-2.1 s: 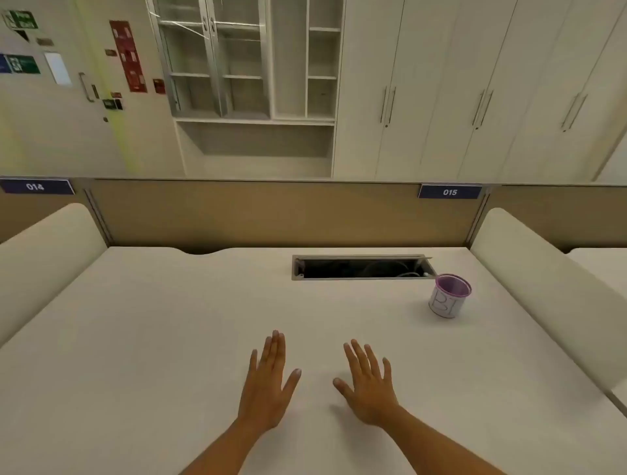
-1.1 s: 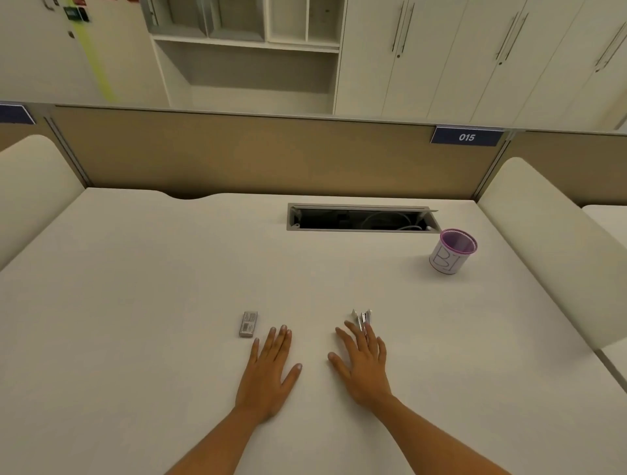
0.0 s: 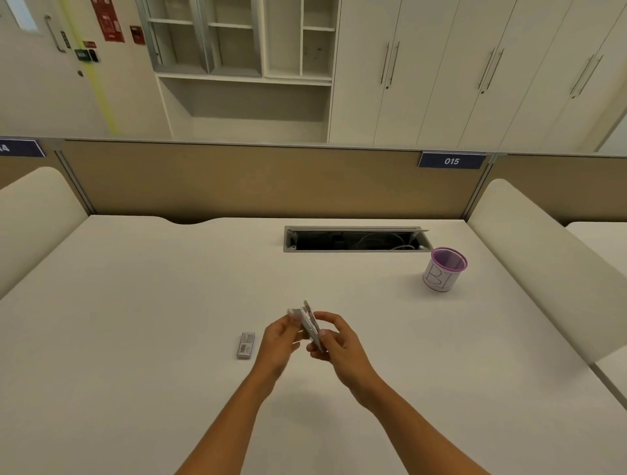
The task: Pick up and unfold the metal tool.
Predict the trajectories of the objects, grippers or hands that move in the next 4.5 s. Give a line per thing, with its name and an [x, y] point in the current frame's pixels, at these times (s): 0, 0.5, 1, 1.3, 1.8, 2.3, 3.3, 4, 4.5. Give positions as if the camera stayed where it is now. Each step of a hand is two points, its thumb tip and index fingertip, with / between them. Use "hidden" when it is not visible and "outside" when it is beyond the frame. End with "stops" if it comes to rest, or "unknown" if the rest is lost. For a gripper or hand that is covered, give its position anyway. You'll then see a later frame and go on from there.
small metal stapler: [310, 324] [307, 319] [314, 315] [317, 318] [329, 315] [330, 309] [349, 292] [346, 268] [328, 300]
left hand: [302, 310]/[316, 314] [311, 314]/[312, 309] [321, 320]/[318, 298] [331, 326]/[319, 306] [344, 324]/[331, 297] [346, 315]/[327, 296] [336, 284]/[337, 286] [294, 270]/[305, 272] [331, 291]/[341, 292]
right hand: [324, 329]/[312, 315] [308, 336]/[305, 320] [310, 333]/[309, 317] [319, 324]/[308, 314] [327, 317]/[316, 312] [325, 329]/[329, 309] [351, 289]/[346, 282] [387, 245]/[376, 235] [342, 256]/[334, 248]

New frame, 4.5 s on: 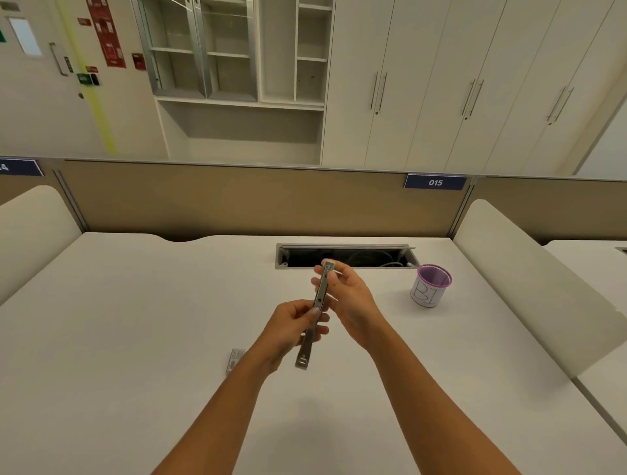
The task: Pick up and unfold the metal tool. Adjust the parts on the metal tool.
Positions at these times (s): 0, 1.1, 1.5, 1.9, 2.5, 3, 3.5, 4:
small metal stapler: [315, 313] [299, 322] [308, 321] [300, 316] [309, 325] [293, 362] [309, 348] [312, 346]
left hand: [318, 305]/[328, 306] [284, 297]/[311, 308] [265, 310]/[294, 308] [265, 316]/[287, 306] [284, 328]/[296, 328] [315, 314]/[320, 357] [315, 321]/[316, 354] [307, 332]/[319, 356]
right hand: [328, 271]/[321, 264] [301, 306]/[290, 302] [331, 293]/[324, 286] [338, 298]/[333, 292] [347, 300]/[339, 293] [323, 317]/[318, 313] [322, 322]/[317, 319] [324, 323]/[319, 323]

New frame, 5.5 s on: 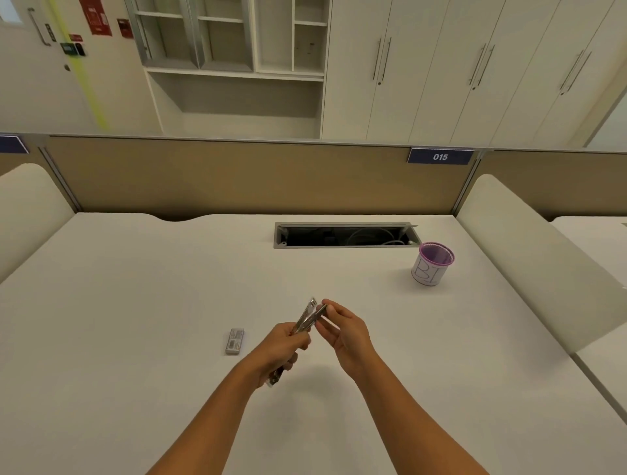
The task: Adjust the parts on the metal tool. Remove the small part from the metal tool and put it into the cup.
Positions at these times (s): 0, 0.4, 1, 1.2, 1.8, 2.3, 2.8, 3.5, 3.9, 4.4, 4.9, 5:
small metal stapler: [297, 338] [311, 333] [308, 349] [299, 341] [324, 349] [304, 359] [301, 362] [298, 358] [292, 374] [290, 376] [294, 366] [295, 371]
left hand: [307, 338]/[311, 339] [314, 339]/[314, 324] [313, 324]/[323, 339] [305, 320]/[315, 336] [328, 346]/[325, 337] [312, 336]/[319, 357] [299, 361]/[293, 361] [300, 355]/[288, 362] [300, 350]/[302, 371] [296, 350]/[297, 376] [298, 365]/[282, 373] [297, 369]/[281, 376]
right hand: [328, 309]/[320, 303] [358, 317]/[326, 309] [357, 297]/[328, 292] [352, 295]/[329, 294] [353, 299]/[322, 301] [356, 297]/[331, 300] [355, 308]/[336, 312] [347, 323]/[336, 324] [341, 329]/[332, 329] [342, 332]/[333, 333] [343, 337]/[335, 336] [341, 337]/[334, 338]

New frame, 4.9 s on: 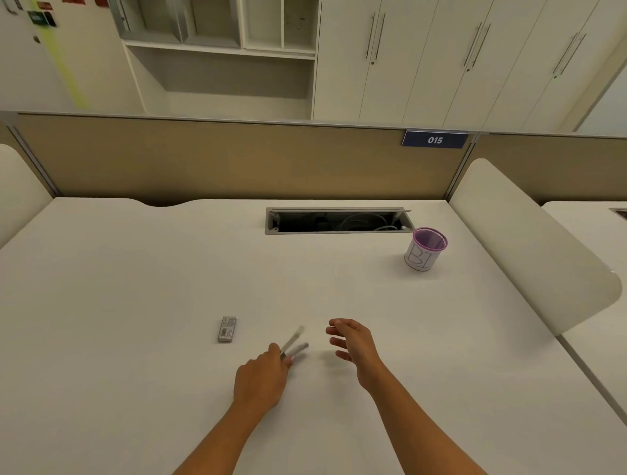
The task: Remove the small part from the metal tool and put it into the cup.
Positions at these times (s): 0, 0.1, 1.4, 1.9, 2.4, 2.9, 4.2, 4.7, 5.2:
small metal stapler: [288, 354] [289, 358] [287, 349] [287, 344] [287, 343] [284, 342] stops
left hand: [292, 353]/[275, 360] [291, 356]/[275, 364] [294, 318]/[297, 347] [293, 311]/[297, 340] [291, 308]/[296, 337] [288, 308]/[308, 327] [287, 313]/[287, 340] [286, 312]/[289, 339] [288, 317]/[289, 344]
right hand: [338, 323]/[329, 323] [335, 324]/[328, 325] [308, 306]/[305, 300] [304, 307]/[304, 291] [300, 307]/[298, 300] [296, 308]/[294, 291] [298, 300]/[300, 300] stops

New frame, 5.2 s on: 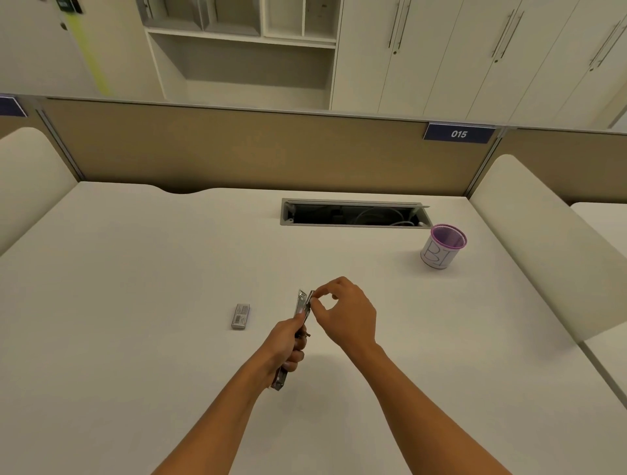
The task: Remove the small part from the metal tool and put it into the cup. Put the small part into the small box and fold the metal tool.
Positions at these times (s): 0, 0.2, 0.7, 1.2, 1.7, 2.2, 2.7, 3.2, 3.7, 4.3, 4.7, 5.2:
small metal stapler: [295, 336] [294, 335] [296, 335] [285, 339] [284, 342] [304, 312] [325, 294] [328, 291] [328, 296] [312, 328] stops
left hand: [302, 308]/[302, 334] [299, 307]/[301, 332] [298, 338]/[285, 344] [290, 332]/[284, 352] [289, 323]/[292, 343] [309, 297]/[315, 311] [330, 286]/[334, 294] [332, 284]/[336, 293] [331, 288]/[335, 296] [309, 318]/[296, 318] [292, 321]/[287, 312] [239, 341]/[244, 309]
right hand: [312, 295]/[313, 293] [307, 302]/[309, 302] [332, 304]/[330, 303] [322, 356]/[318, 353] [323, 375]/[314, 372] [355, 290]/[350, 283] [444, 218]/[451, 211] [462, 216]/[460, 211] [423, 224]/[420, 221] [332, 314]/[326, 312] [320, 326]/[314, 323] [301, 332]/[294, 329]

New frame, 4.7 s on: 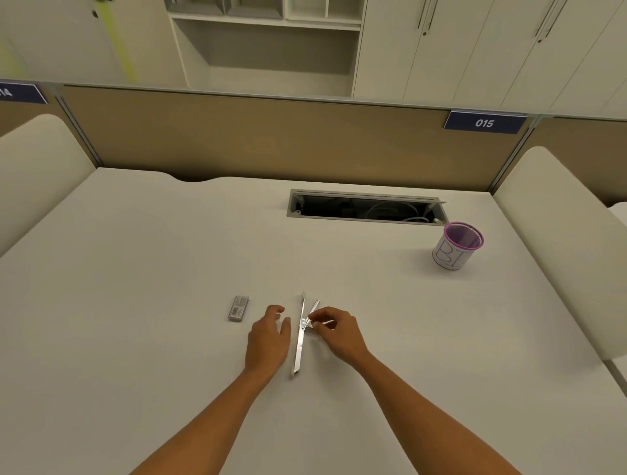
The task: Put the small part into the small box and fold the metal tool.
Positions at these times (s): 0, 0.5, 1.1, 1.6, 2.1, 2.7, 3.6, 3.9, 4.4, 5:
small staple box: [238, 309] [240, 309] [249, 348] [248, 350] [251, 348] [251, 349] [252, 347] [251, 349] stops
left hand: [287, 318]/[282, 307] [234, 333]/[240, 301] [240, 367]/[251, 352] [237, 369]/[249, 362] [236, 370]/[249, 363] [235, 369]/[248, 365] [235, 371]/[249, 362] [235, 371]/[250, 362] [240, 377]/[252, 360] [243, 375]/[252, 352]
right hand: [316, 324]/[308, 321] [295, 330]/[287, 326] [276, 340]/[268, 332] [265, 342]/[257, 340] [257, 334]/[258, 333] [256, 333]/[263, 334] [266, 327]/[263, 328] [261, 334]/[258, 336] [258, 341]/[254, 341] [263, 341]/[253, 343]

